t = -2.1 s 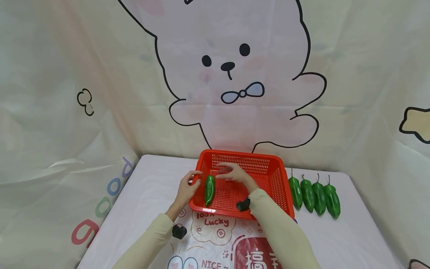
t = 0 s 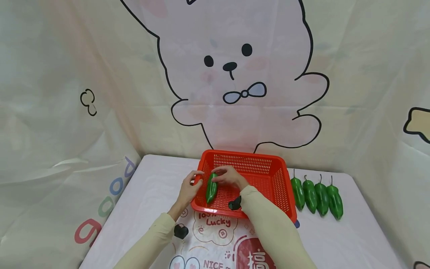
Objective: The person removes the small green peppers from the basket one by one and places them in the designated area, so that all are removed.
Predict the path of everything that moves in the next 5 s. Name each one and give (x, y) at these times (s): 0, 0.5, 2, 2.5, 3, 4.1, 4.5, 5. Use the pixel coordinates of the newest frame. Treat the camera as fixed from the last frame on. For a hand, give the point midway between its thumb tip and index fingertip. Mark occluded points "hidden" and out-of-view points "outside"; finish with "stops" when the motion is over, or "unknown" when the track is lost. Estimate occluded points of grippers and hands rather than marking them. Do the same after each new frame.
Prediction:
small green pepper: (212, 188) (215, 180) (245, 168) (271, 171) (293, 181) (332, 199) (343, 200) (352, 201)
right hand: (215, 177) (220, 169) (249, 155) (277, 157) (299, 168) (337, 188) (348, 190) (356, 192)

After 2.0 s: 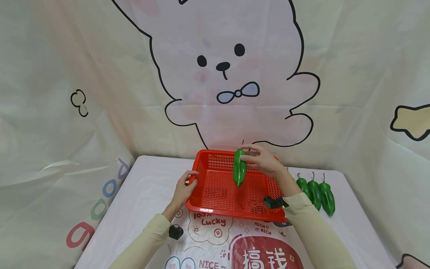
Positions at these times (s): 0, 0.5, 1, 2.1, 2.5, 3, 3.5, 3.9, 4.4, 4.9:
small green pepper: (239, 167) (265, 170) (286, 179) (324, 196) (334, 197) (343, 197) (342, 201) stops
right hand: (243, 154) (270, 156) (292, 166) (329, 185) (339, 187) (347, 189) (347, 193) stops

